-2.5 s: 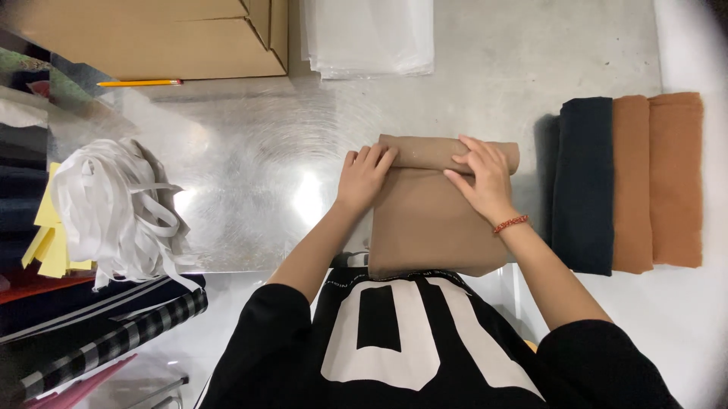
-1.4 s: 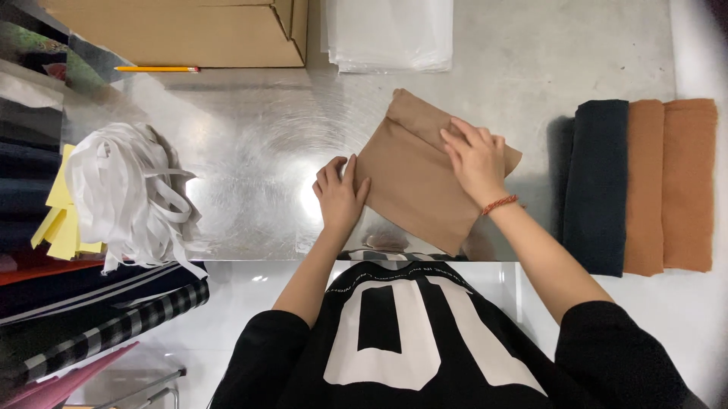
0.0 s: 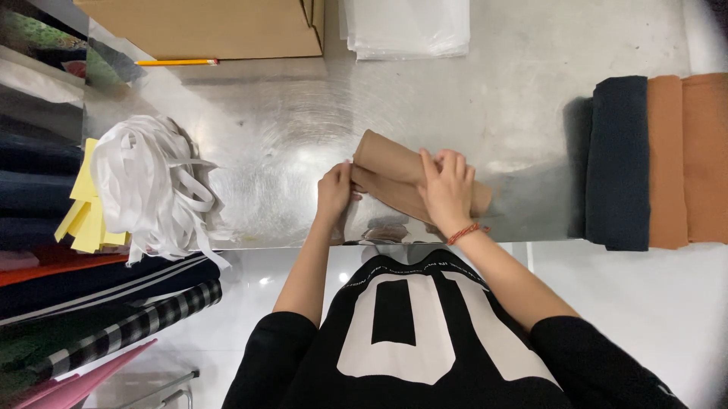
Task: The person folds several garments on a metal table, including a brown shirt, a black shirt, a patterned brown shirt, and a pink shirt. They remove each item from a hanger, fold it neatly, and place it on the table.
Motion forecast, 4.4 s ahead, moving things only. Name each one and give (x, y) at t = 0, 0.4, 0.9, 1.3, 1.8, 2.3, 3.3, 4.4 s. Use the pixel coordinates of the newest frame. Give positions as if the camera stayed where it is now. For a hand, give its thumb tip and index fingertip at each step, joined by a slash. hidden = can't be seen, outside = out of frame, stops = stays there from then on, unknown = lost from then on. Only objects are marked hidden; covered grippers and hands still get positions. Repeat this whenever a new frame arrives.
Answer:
light brown shirt: (412, 177) (410, 189) (410, 188) (470, 177) (589, 145) (593, 151) hidden hidden
left hand: (352, 165)/(358, 172) (373, 162)/(355, 173) (369, 161)/(359, 165) (447, 144)/(415, 132) (583, 162)/(559, 124) (418, 192)/(416, 184) outside outside
right hand: (419, 190)/(424, 154) (397, 223)/(403, 185) (432, 206)/(439, 182) (490, 210)/(510, 182) (584, 195)/(606, 168) (527, 160)/(530, 146) (115, 342)/(83, 329) outside

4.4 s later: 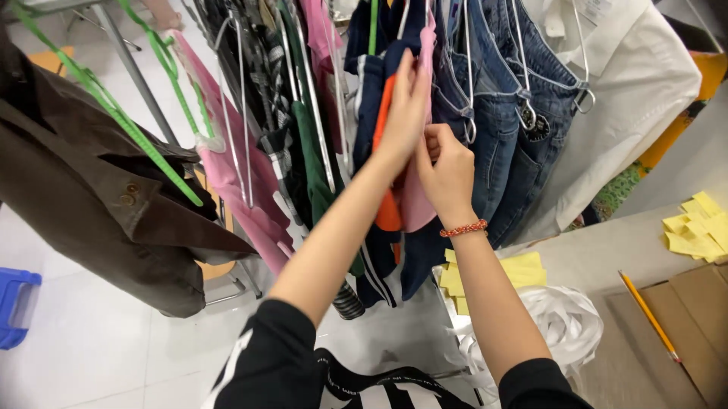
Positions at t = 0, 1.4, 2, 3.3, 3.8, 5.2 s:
pink shirt: (420, 153) (388, 209) (414, 194) (419, 258) outside hidden
left hand: (427, 73)/(410, 52) (406, 167)/(397, 142) (407, 21)/(428, 26) (430, 214)/(447, 138) (360, 333)/(362, 326) unknown
right hand: (422, 144)/(421, 136) (402, 188)/(396, 159) (424, 130)/(426, 120) (451, 151)/(444, 134) (408, 333)/(413, 309) unknown

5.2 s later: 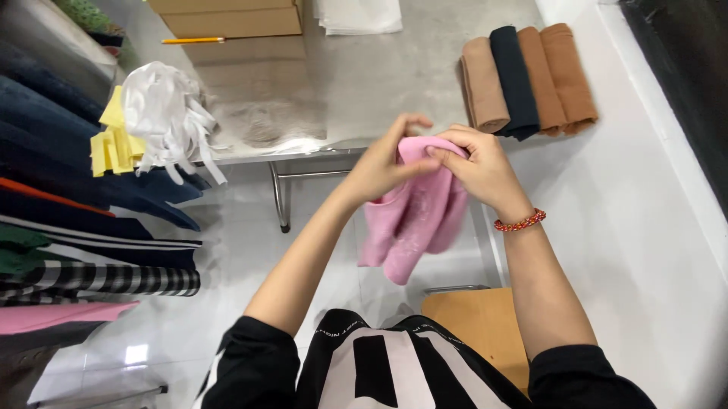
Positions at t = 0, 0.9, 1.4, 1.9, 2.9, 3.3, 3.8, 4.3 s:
pink shirt: (415, 210) (442, 193) (441, 209) (425, 211) (430, 204) (445, 212) (508, 226) (522, 264)
left hand: (435, 167)/(426, 126) (370, 178)/(369, 178) (379, 159)/(374, 158) (435, 176)/(434, 182) (445, 191)/(458, 178) (458, 191)/(468, 168) (463, 207)/(471, 200) (481, 240)/(497, 224)
right hand: (423, 150)/(425, 155) (520, 156)/(524, 156) (529, 195)/(525, 200) (452, 192)/(459, 189) (458, 185)/(459, 182) (474, 188)/(482, 183) (523, 199)/(544, 191) (563, 229)/(579, 217)

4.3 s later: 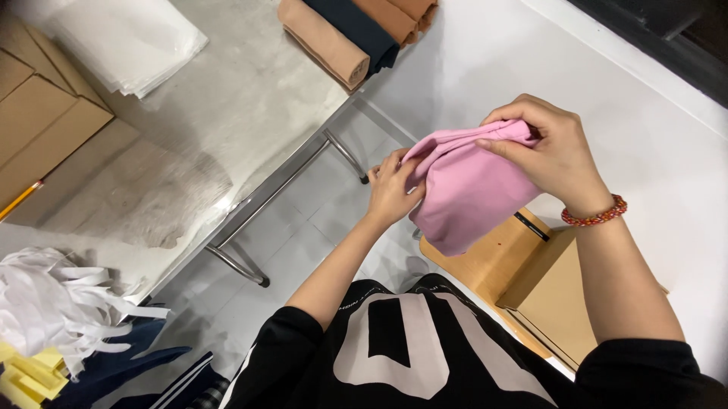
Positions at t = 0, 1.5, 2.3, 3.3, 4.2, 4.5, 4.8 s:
pink shirt: (469, 187) (410, 147) (215, 55) (194, 122) (187, 142) (194, 133) (199, 137)
left hand: (422, 185)/(425, 162) (309, 158)/(310, 152) (99, 107)/(102, 112) (153, 220)/(144, 217) (166, 191)/(163, 184) (227, 177)/(225, 165) (250, 210)/(233, 181)
right hand: (478, 143)/(483, 124) (493, 96)/(494, 88) outside (257, 180)/(262, 173) (192, 201)/(181, 186) (244, 175)/(250, 147) (299, 187)/(268, 161)

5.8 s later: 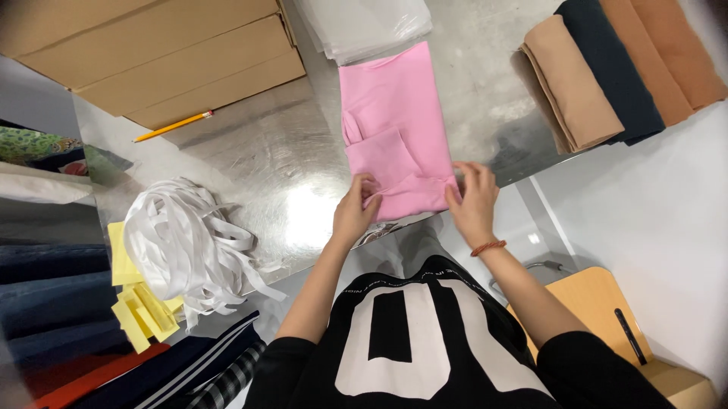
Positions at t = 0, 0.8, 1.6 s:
left hand: (381, 198)/(375, 183) (381, 212)/(380, 203) (395, 178)/(387, 171)
right hand: (444, 191)/(452, 171) (430, 189)/(425, 182) (422, 199)/(417, 174)

